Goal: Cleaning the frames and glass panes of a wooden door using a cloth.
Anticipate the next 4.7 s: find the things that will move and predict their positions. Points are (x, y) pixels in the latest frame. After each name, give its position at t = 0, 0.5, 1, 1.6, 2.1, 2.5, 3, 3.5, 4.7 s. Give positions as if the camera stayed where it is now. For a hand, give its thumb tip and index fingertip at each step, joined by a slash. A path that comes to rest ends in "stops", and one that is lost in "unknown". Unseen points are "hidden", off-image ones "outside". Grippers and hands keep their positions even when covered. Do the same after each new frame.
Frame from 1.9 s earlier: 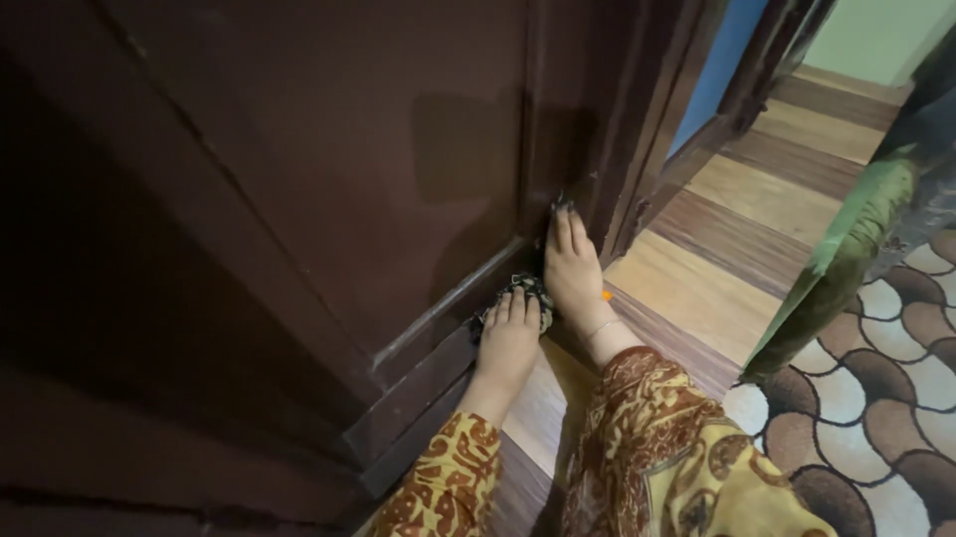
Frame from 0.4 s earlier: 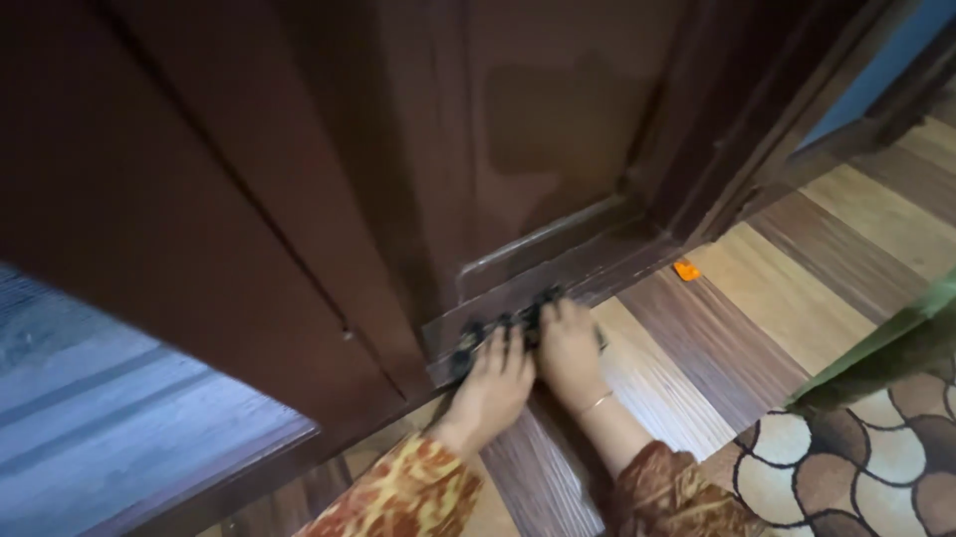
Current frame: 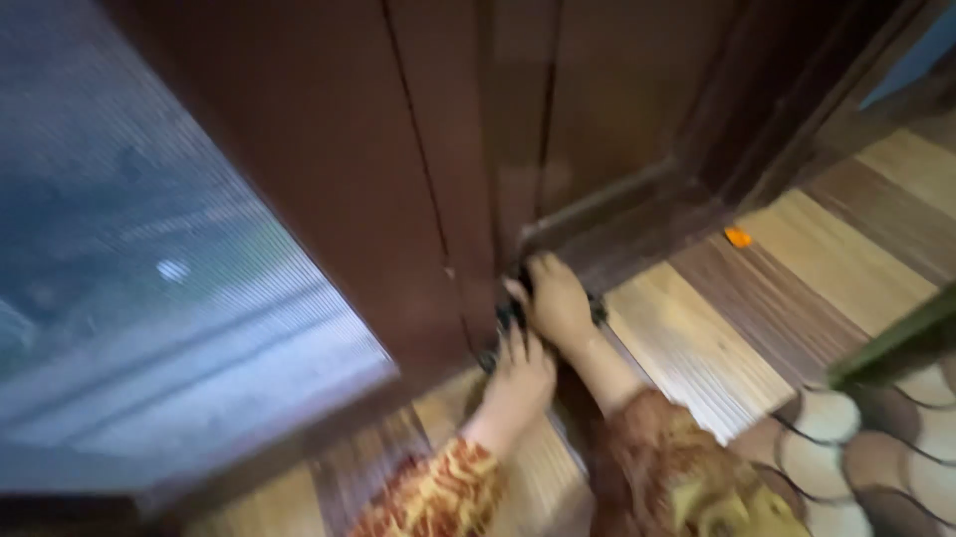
black and beige patterned cloth: (518, 310) (551, 314) (520, 322) (500, 308) (494, 345) (505, 329) (622, 260) (510, 292) (609, 173)
left hand: (540, 375)/(535, 352) (560, 354)/(557, 325) (559, 376)/(544, 344) (539, 365)/(524, 346) (533, 385)/(518, 363) (531, 361)/(516, 344) (634, 293)/(624, 283) (515, 339)/(502, 321) (592, 221)/(597, 184)
right hand: (513, 289)/(522, 272) (589, 259)/(575, 245) (518, 280)/(498, 270) (500, 292)/(483, 283) (514, 330)/(500, 323) (527, 319)/(515, 316) (663, 254)/(643, 248) (543, 275)/(545, 237) (649, 129)/(683, 103)

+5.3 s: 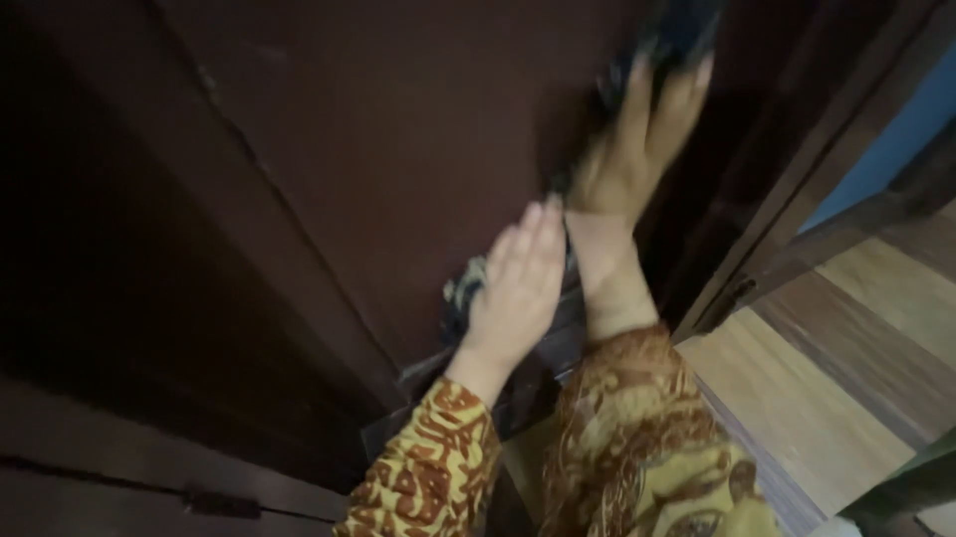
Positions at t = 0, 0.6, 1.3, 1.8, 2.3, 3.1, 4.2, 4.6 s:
black and beige patterned cloth: (556, 194) (389, 307) (478, 252) (591, 323) (553, 372) (524, 408) (476, 455) (473, 401)
left hand: (538, 264)/(542, 220) (463, 262)/(450, 225) (570, 208)/(575, 151) (581, 369)/(583, 334) (540, 410)/(539, 378) (509, 443)/(522, 407) (440, 478)/(467, 450) (493, 454)/(459, 417)
right hand: (615, 125)/(630, 68) (463, 55)/outside (584, 40)/(595, 13) (589, 284)/(649, 247) (568, 347)/(593, 334) (545, 385)/(528, 366) (494, 433)/(478, 412) (483, 402)/(506, 368)

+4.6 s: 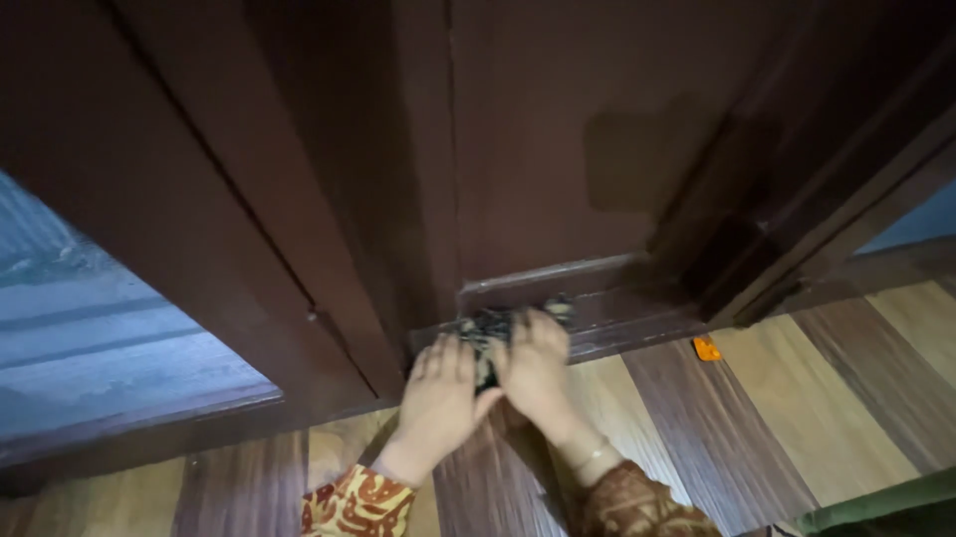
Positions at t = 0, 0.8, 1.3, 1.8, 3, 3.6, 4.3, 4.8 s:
black and beige patterned cloth: (485, 336) (637, 309) (481, 381) (444, 348) (494, 347) (478, 351) (481, 344) (550, 326)
left hand: (497, 391)/(469, 347) (621, 334)/(624, 307) (456, 418)/(463, 390) (459, 402)/(450, 367) (481, 430)/(476, 408) (476, 420)/(470, 383) (468, 381)/(473, 345) (568, 344)/(569, 319)
right hand: (495, 340)/(526, 310) (644, 324)/(661, 295) (491, 397)/(487, 373) (461, 361)/(449, 339) (437, 352)/(428, 346) (435, 343)/(430, 345) (495, 336)/(483, 319) (585, 305)/(579, 297)

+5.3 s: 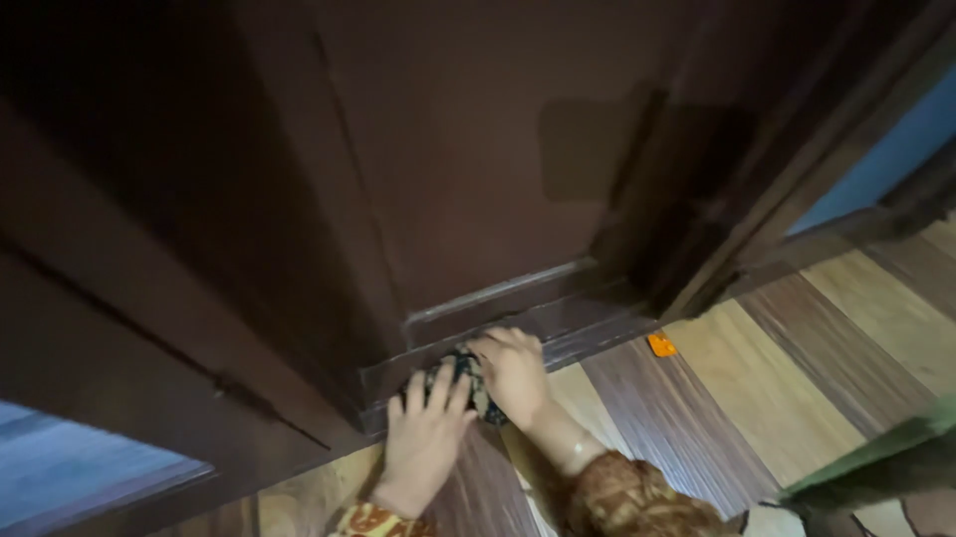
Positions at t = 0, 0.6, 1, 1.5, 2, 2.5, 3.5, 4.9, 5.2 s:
black and beige patterned cloth: (466, 379) (546, 341) (459, 354) (527, 328) (525, 341) (550, 329) (555, 334) (618, 392) (524, 333)
left hand: (474, 412)/(465, 371) (520, 380)/(522, 349) (448, 409)/(447, 386) (487, 362)/(487, 334) (491, 367)/(494, 342) (498, 365)/(502, 334) (501, 372)/(504, 342) (547, 371)/(564, 356) (490, 378)/(498, 347)
right hand: (490, 358)/(478, 343) (579, 275)/(587, 271) (439, 342)/(432, 324) (578, 268)/(584, 263) (546, 288)/(546, 279) (646, 352)/(661, 323) (648, 403)/(649, 391) (649, 357)/(658, 343) (544, 340)/(569, 307)

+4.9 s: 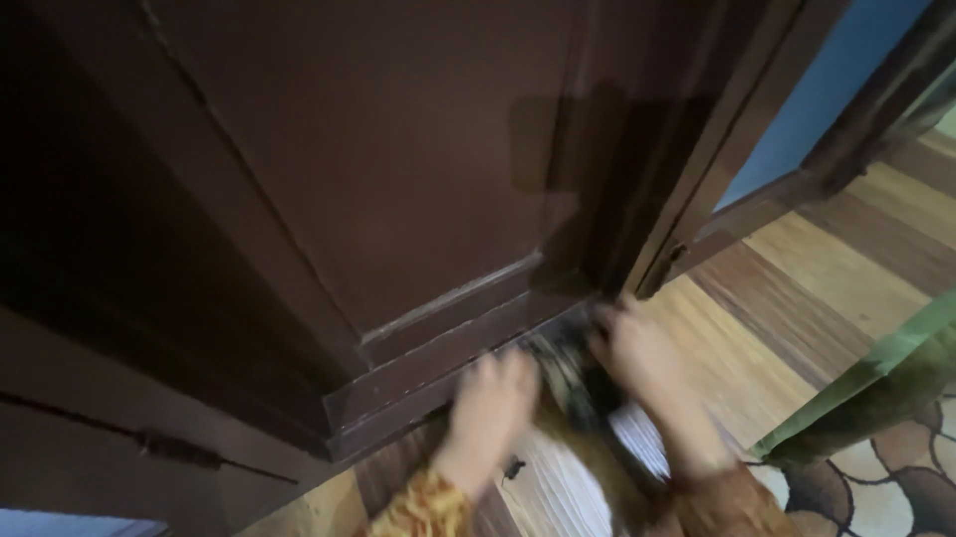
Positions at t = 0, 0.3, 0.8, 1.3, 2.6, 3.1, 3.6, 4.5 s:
black and beige patterned cloth: (565, 380) (469, 337) (530, 339) (492, 313) (458, 357) (367, 379) (440, 330) (363, 356)
left hand: (493, 371)/(508, 353) (441, 386)/(445, 355) (506, 373)/(511, 349) (458, 367)/(464, 328) (434, 409)/(437, 367) (379, 415)/(369, 379) (419, 373)/(420, 333) (387, 409)/(383, 377)
right hand: (592, 341)/(599, 325) (492, 340)/(509, 303) (553, 354)/(549, 327) (515, 327)/(518, 294) (459, 358)/(476, 320) (390, 387)/(381, 348) (449, 334)/(455, 296) (388, 362)/(367, 321)

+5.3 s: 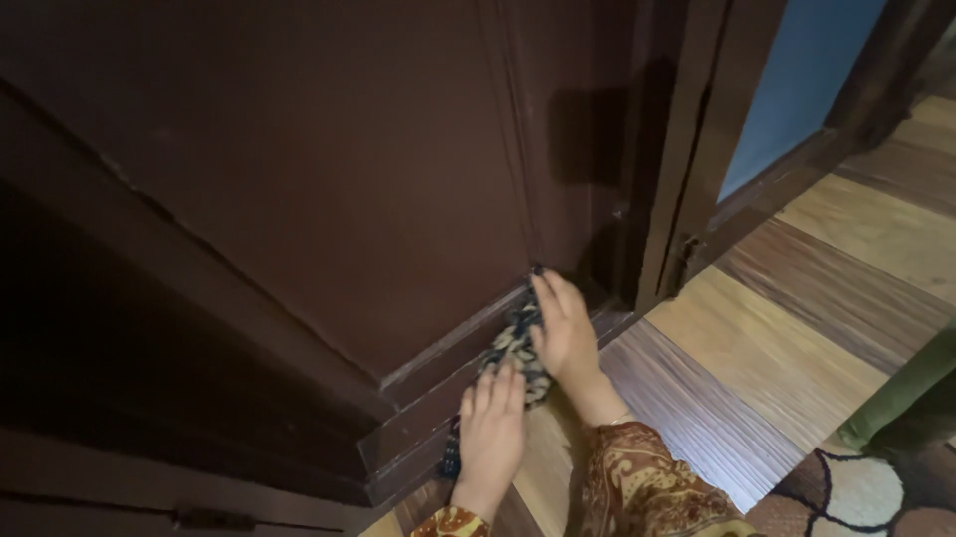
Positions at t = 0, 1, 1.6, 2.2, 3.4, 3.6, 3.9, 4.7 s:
black and beige patterned cloth: (515, 352) (503, 346) (503, 358) (502, 359) (479, 367) (473, 382) (452, 387) (449, 380)
left hand: (516, 404)/(511, 368) (501, 397)/(493, 366) (501, 402)/(494, 370) (499, 402)/(493, 371) (455, 393)/(439, 358) (467, 402)/(455, 365) (446, 404)/(429, 371) (439, 399)/(421, 370)
right hand: (525, 338)/(515, 289) (518, 348)/(519, 293) (522, 337)/(524, 283) (519, 336)/(525, 283) (505, 367)/(491, 320) (493, 377)/(466, 339) (477, 388)/(453, 350) (462, 393)/(439, 353)

